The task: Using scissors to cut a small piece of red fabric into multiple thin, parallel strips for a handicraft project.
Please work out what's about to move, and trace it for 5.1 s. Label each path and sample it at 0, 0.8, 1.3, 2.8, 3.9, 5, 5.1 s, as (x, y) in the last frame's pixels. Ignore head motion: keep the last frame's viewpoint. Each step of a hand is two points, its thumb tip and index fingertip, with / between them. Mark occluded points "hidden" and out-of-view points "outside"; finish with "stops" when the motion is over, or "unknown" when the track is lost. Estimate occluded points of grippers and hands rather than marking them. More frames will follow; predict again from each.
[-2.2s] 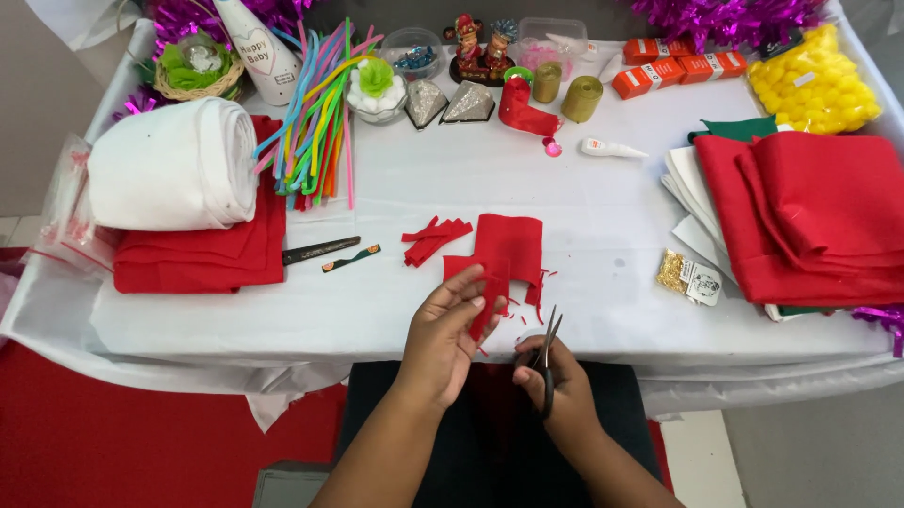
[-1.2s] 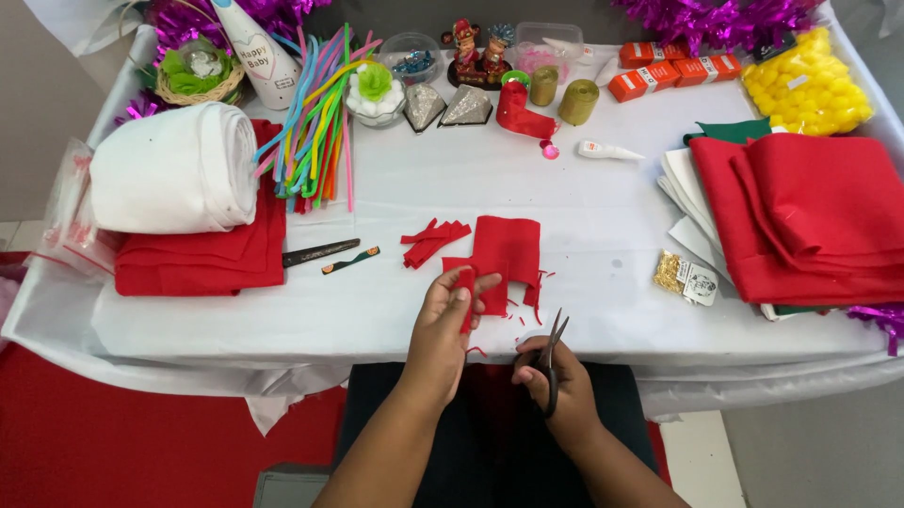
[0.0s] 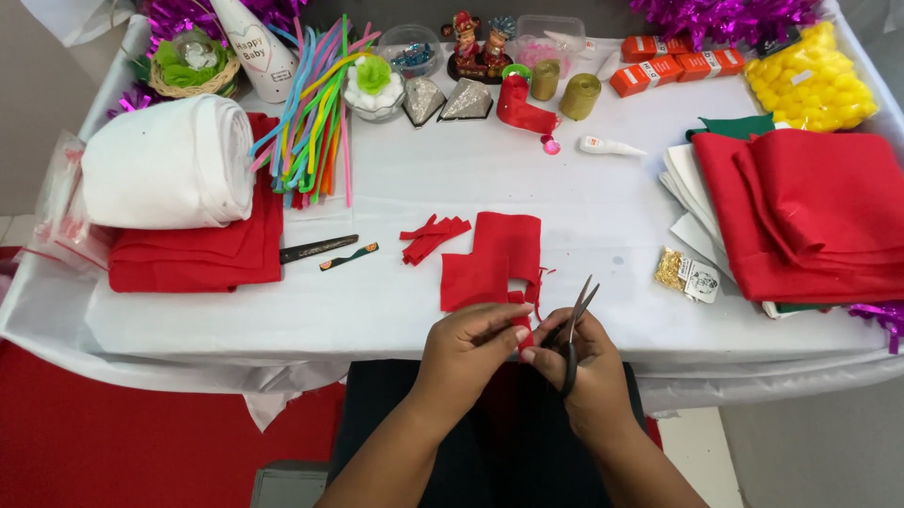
black-handled scissors: (569, 332) (565, 325) (533, 361) (551, 354) (540, 367) stops
left hand: (525, 332)/(533, 308) (519, 331)/(529, 304) (508, 325)/(508, 286) (509, 327)/(513, 285) (398, 233)/(409, 185) (449, 294)/(473, 268) (456, 295)/(471, 268)
right hand: (522, 353)/(543, 331) (523, 353)/(540, 329) (500, 381)/(523, 375) (518, 363)/(533, 366) (511, 372)/(522, 364) (509, 378)/(517, 356) (506, 380)/(514, 358)

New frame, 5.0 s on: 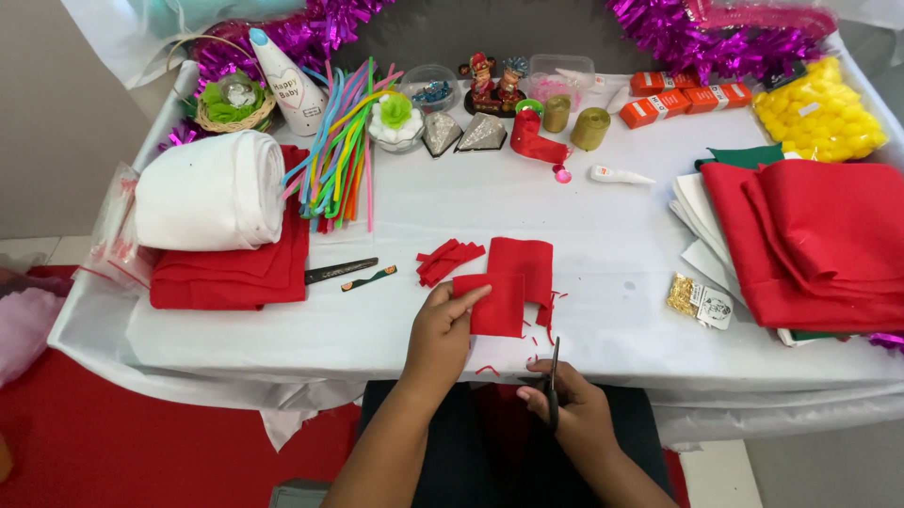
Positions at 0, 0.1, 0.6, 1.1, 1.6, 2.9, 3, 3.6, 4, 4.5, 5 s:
black-handled scissors: (551, 381) (550, 378) (540, 390) (531, 378) (530, 374) (533, 370) (535, 366) (539, 362) (541, 361) (552, 361) (550, 353)
small rectangular red fabric piece: (492, 305) (493, 307) (490, 310) (490, 310) (489, 311) (492, 312) (497, 315) (501, 319) (504, 322) (515, 328) (514, 326)
left hand: (463, 308)/(487, 283) (470, 308)/(484, 283) (494, 320)/(489, 288) (506, 330)/(489, 289) (506, 333)/(489, 290) (511, 337)/(492, 292) (515, 339)/(496, 293) (520, 342)/(503, 297) (524, 346)/(508, 300) (532, 354)/(520, 305) (533, 357)/(522, 309)
right hand: (521, 393)/(529, 372) (518, 394)/(527, 373) (504, 423)/(526, 391) (500, 400)/(509, 386) (501, 395)/(513, 391) (502, 387)/(516, 387) (505, 382)/(518, 385) (510, 382)/(519, 372) (512, 378)/(520, 367) (519, 368)/(537, 373) (518, 358)/(541, 372)

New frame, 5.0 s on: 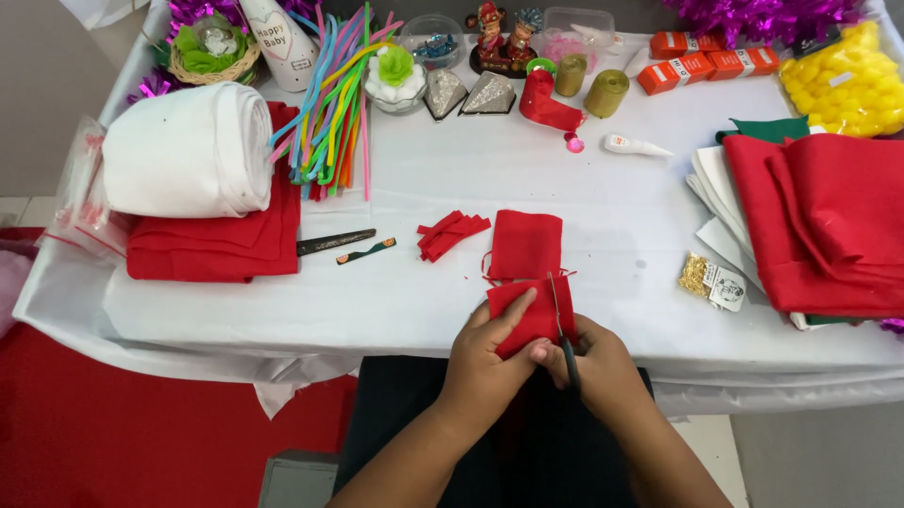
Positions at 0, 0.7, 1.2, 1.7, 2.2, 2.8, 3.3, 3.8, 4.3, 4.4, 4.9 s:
black-handled scissors: (562, 337) (553, 345) (535, 352) (534, 354) (531, 352) (533, 349) (535, 342) (537, 339) (543, 337) (542, 337) (538, 331)
small rectangular red fabric piece: (533, 313) (484, 287) (492, 296) (490, 295) (490, 291) (497, 295) (506, 299) (510, 300) stops
left hand: (546, 342)/(534, 290) (500, 307)/(482, 260) (514, 316)/(492, 266) (508, 313)/(487, 264) (508, 312)/(486, 264) (514, 318)/(493, 268) (522, 324)/(506, 273) (513, 317)/(514, 273) (521, 327)/(516, 277) stops
right hand: (528, 343)/(551, 356) (524, 368)/(557, 349) (504, 369)/(520, 351) (502, 370)/(516, 348) (500, 369)/(510, 342) (503, 368)/(518, 350) (507, 364)/(516, 336) (506, 364)/(516, 333) (510, 353)/(517, 331) (508, 355)/(520, 337) (501, 343)/(524, 335)

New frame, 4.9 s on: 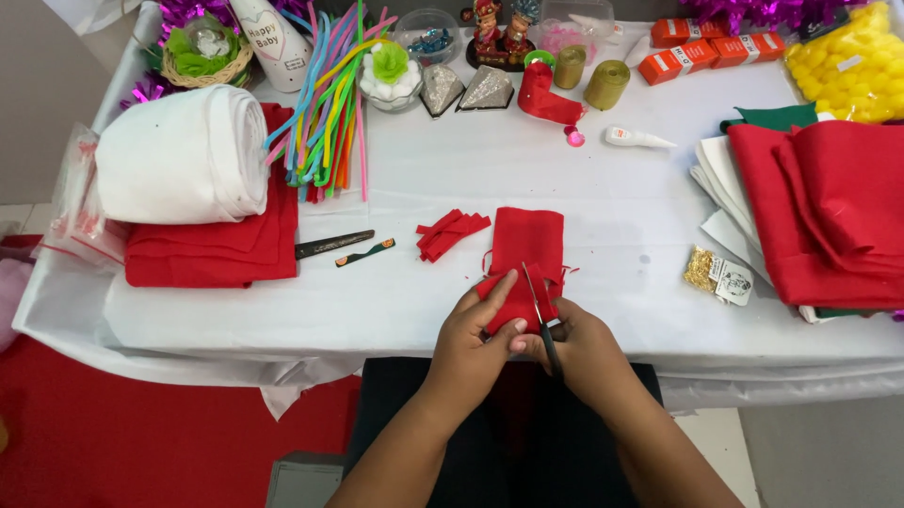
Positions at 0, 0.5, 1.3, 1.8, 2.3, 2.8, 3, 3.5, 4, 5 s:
black-handled scissors: (542, 326) (578, 338) (542, 356) (542, 357) (540, 353) (542, 350) (543, 350) (545, 347) (546, 346) (546, 335)
small rectangular red fabric piece: (516, 301) (476, 287) (500, 298) (500, 297) (499, 297) (507, 301) (508, 301) (516, 308) (516, 309) (523, 312)
left hand: (525, 324)/(515, 267) (482, 299)/(478, 265) (510, 315)/(501, 270) (510, 313)/(496, 267) (509, 313)/(496, 267) (517, 320)/(506, 273) (516, 320)/(503, 269) (514, 321)/(511, 275) (515, 324)/(512, 277) (524, 330)/(519, 276)
right hand: (506, 339)/(528, 330) (547, 368)/(578, 341) (518, 380)/(538, 361) (515, 380)/(539, 364) (512, 382)/(540, 364) (514, 378)/(539, 360) (513, 379)/(539, 361) (516, 370)/(529, 348) (517, 368)/(540, 356) (513, 356)/(525, 335)

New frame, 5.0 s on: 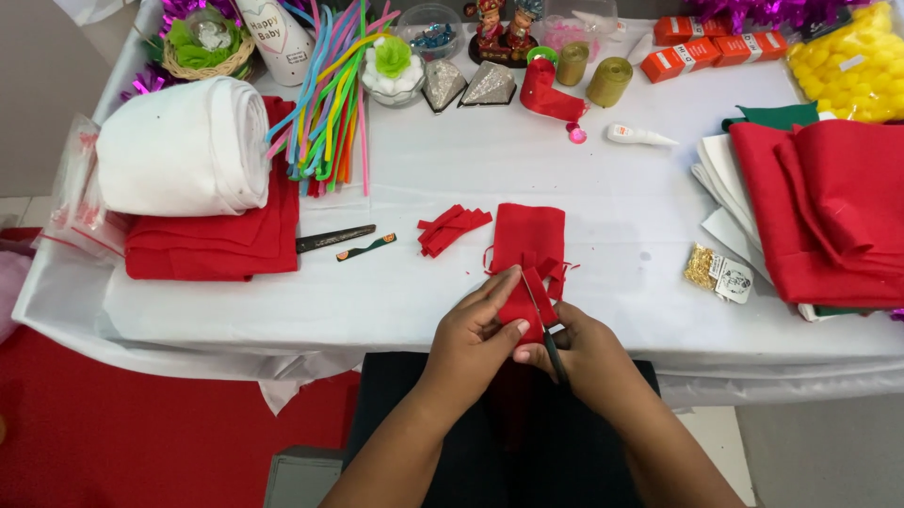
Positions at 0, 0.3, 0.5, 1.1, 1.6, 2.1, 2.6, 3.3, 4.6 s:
black-handled scissors: (545, 330) (542, 330) (542, 330) (537, 353) (546, 344) (549, 345) (536, 356) (534, 352) (535, 348)
small rectangular red fabric piece: (523, 306) (521, 303) (510, 303) (487, 284) (502, 289) (510, 295) (496, 283) (504, 286) (509, 291)
left hand: (523, 324)/(519, 271) (523, 324)/(514, 269) (513, 315)/(510, 274) (496, 303)/(482, 260) (510, 314)/(498, 261) (516, 324)/(510, 270) (505, 312)/(489, 258) (512, 314)/(498, 260) (518, 321)/(507, 266)
right hand: (512, 350)/(525, 330) (509, 349)/(533, 337) (513, 349)/(537, 339) (513, 380)/(540, 364) (522, 359)/(542, 358) (522, 359)/(540, 355) (510, 376)/(524, 361) (506, 371)/(529, 358) (507, 369)/(530, 356)

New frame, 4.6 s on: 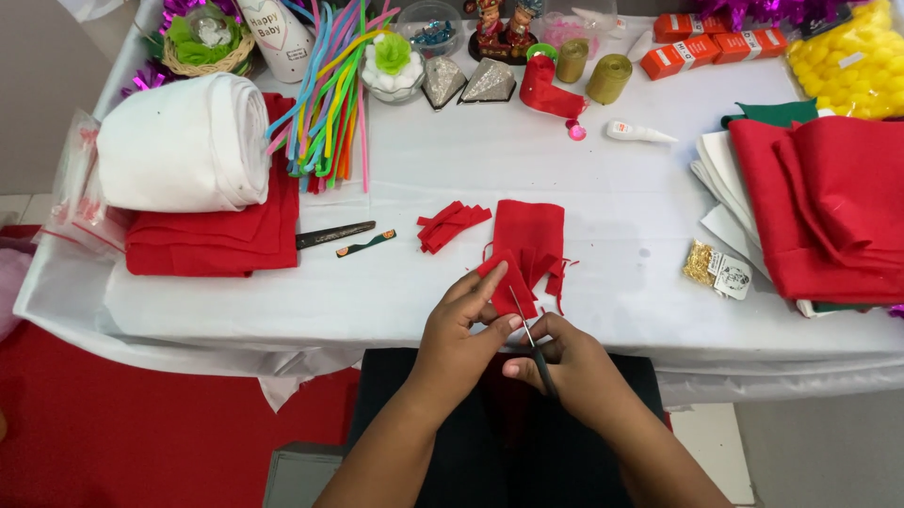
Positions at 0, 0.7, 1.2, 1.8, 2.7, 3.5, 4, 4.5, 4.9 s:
black-handled scissors: (534, 346) (538, 339) (536, 345) (538, 342) (540, 326) (533, 351) stops
small rectangular red fabric piece: (508, 288) (517, 289) (516, 305) (521, 306) (504, 292) stops
left hand: (517, 319)/(506, 263) (527, 326)/(516, 267) (505, 314)/(505, 269) (512, 318)/(509, 269) (496, 300)/(493, 256) (503, 309)/(506, 272) (502, 306)/(505, 271) (505, 313)/(507, 273) (506, 314)/(506, 273)
right hand: (506, 367)/(529, 354) (510, 358)/(531, 350) (508, 367)/(531, 356) (505, 360)/(523, 342) (511, 346)/(531, 334) (508, 377)/(533, 362) stops

